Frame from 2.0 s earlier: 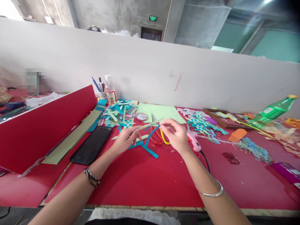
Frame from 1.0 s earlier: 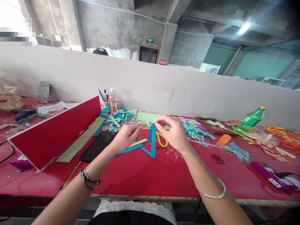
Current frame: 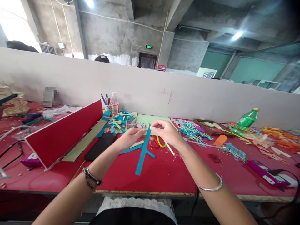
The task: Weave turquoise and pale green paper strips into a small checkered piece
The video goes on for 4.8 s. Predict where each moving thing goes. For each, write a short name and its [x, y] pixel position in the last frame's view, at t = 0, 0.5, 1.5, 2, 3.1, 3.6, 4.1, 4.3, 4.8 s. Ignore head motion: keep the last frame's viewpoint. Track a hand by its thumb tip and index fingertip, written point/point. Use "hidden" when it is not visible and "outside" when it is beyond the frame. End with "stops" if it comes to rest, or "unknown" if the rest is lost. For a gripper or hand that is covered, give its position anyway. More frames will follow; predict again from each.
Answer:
pale green paper strip: [164, 141] [160, 142] [157, 148] [146, 138] [141, 144] [134, 153] [140, 152] stops
turquoise paper strip: [143, 151] [141, 154] [134, 159] [131, 162] [118, 161] [116, 173] [119, 174] stops
turquoise paper strip: [131, 149] [131, 149] [131, 149] [131, 149] [131, 149] [131, 149] [131, 149] [131, 149] [132, 138]
left hand: [148, 130]/[153, 137] [149, 138]/[152, 134] [145, 138]/[143, 145] [143, 139]/[142, 149] [124, 140]/[123, 145] [125, 149]/[123, 156] [126, 150]/[124, 158] [127, 152]/[127, 159] [127, 153]/[129, 154]
right hand: [151, 128]/[151, 130] [149, 134]/[149, 133] [149, 137]/[150, 140] [145, 138]/[144, 140] [157, 146]/[160, 152] unknown

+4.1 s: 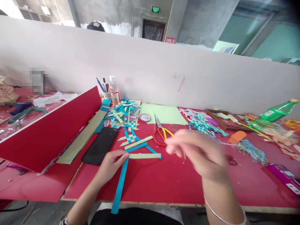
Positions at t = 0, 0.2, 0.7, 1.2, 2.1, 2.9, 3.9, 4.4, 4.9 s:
pale green paper strip: [145, 156] [144, 158] [145, 156] [146, 157] [144, 149] [137, 128] [142, 130] [137, 126] [133, 128]
turquoise paper strip: [120, 185] [121, 187] [120, 186] [121, 187] [122, 176] [85, 171] [113, 179] [107, 178] [101, 177]
turquoise paper strip: [137, 148] [137, 148] [138, 148] [137, 141] [152, 134] [161, 137] [153, 146] [153, 147] [151, 141]
left hand: [128, 154]/[126, 162] [130, 157]/[130, 164] [129, 157]/[132, 158] [130, 158]/[132, 157] [126, 150]/[126, 150] [120, 137]/[119, 133] [126, 143]/[127, 140] [123, 141]/[125, 137] [125, 140]/[125, 136]
right hand: [170, 135]/[162, 134] [149, 149]/[143, 144] [152, 141]/[149, 143] [149, 143]/[149, 144] [169, 135]/[167, 139] [174, 127]/[172, 129] [166, 131]/[164, 134] stops

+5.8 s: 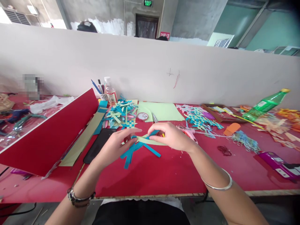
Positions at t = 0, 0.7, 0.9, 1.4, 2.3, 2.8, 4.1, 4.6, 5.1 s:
pale green paper strip: [151, 142] [162, 144] [159, 142] [155, 138] [169, 151] [169, 150] [145, 137] stops
turquoise paper strip: [128, 155] [133, 153] [132, 152] [134, 153] [139, 153] [139, 152] [139, 149] [140, 154] [129, 156]
turquoise paper strip: [140, 144] [145, 151] [144, 151] [141, 149] [144, 155] [143, 154] [146, 156] [144, 154] [134, 156]
left hand: [136, 141]/[141, 132] [140, 136]/[144, 124] [140, 137]/[144, 125] [141, 138]/[146, 127] [142, 138]/[144, 127] [142, 138]/[142, 137] [147, 142]/[145, 143] [144, 139]/[146, 140] [134, 138]/[134, 140]
right hand: [151, 137]/[148, 138] [151, 134]/[147, 131] [151, 134]/[150, 136] [148, 133]/[146, 135] [149, 134]/[147, 137] [149, 135]/[148, 139] [149, 135]/[151, 142] [149, 136]/[151, 144] [156, 135]/[159, 142]

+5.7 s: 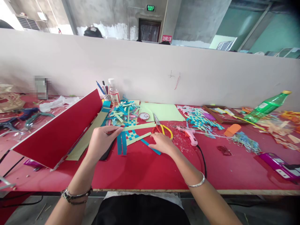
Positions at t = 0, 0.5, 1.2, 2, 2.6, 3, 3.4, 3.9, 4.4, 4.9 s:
pale green paper strip: [140, 126] [142, 126] [142, 127] [144, 130] [144, 131] [145, 131] [147, 133] [145, 133] stops
turquoise paper strip: [119, 144] [123, 148] [126, 149] [127, 154] [127, 155] [128, 155] [130, 157] [128, 157] stops
turquoise paper strip: [124, 143] [128, 149] [131, 150] [132, 154] [132, 156] [133, 156] [134, 157] [132, 157] stops
turquoise paper strip: [151, 146] [152, 146] [164, 142] [148, 150] [145, 151] [155, 159] [150, 165] [160, 155] [163, 145] [163, 147]
pale green paper strip: [139, 138] [141, 140] [153, 134] stops
left hand: [122, 129]/[121, 131] [124, 131]/[124, 132] [125, 131]/[125, 133] [125, 134]/[126, 137] [126, 135]/[127, 137] [127, 135]/[128, 137] [129, 136]/[130, 138] [126, 137]/[127, 139] [125, 140]/[125, 140] [126, 139]/[126, 139]
right hand: [149, 146]/[151, 141] [155, 147]/[155, 149] [161, 137]/[158, 138] [148, 151]/[145, 152] [146, 154]/[143, 150] [145, 152]/[142, 140] [144, 152]/[141, 147] [155, 141]/[154, 137] [166, 135]/[166, 133] [165, 137]/[165, 136]

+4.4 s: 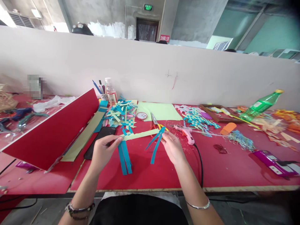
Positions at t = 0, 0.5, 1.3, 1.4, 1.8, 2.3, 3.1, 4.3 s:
turquoise paper strip: [122, 157] [123, 159] [126, 158] [127, 157] [131, 157] [131, 155] [131, 157] [139, 156]
turquoise paper strip: [127, 157] [128, 158] [131, 157] [132, 157] [135, 155] [136, 154] [136, 156] [143, 154]
turquoise paper strip: [156, 144] [156, 146] [154, 146] [154, 152] [158, 151] [155, 155] [159, 146] [146, 148]
left hand: [121, 139]/[122, 140] [123, 139]/[123, 139] [126, 140]/[127, 140] [126, 139]/[127, 140] [130, 138]/[130, 139] [129, 136]/[129, 137] [129, 136]/[130, 138] [135, 136]/[136, 142]
right hand: [163, 134]/[163, 133] [162, 137]/[162, 135] [159, 138]/[162, 137] [158, 138]/[160, 135] [155, 139]/[150, 143] [158, 139]/[150, 140] [159, 141]/[156, 138] [148, 149]/[145, 156]

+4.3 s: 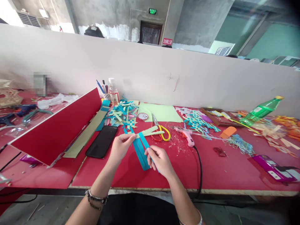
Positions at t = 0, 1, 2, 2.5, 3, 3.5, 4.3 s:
pale green paper strip: [148, 132] [155, 134] [137, 148] [136, 147] stops
turquoise paper strip: [140, 154] [143, 158] [146, 168] [146, 168] [148, 167] [146, 168] [153, 167]
turquoise paper strip: [143, 153] [148, 157] [149, 164] [148, 164] [148, 164] [146, 164] [152, 161]
turquoise paper strip: [147, 148] [151, 156] [160, 157] [157, 157] [150, 160] [148, 160] [149, 153]
left hand: [137, 135]/[137, 141] [140, 139]/[141, 145] [134, 164]/[137, 164] [137, 168]/[138, 166] [137, 170]/[137, 168] [138, 170]/[137, 168] [138, 163]/[136, 169]
right hand: [149, 148]/[146, 156] [146, 140]/[143, 138] [138, 160]/[140, 161] [139, 160]/[139, 160] [145, 170]/[143, 165] [148, 167]/[145, 167] [161, 161]/[159, 157]

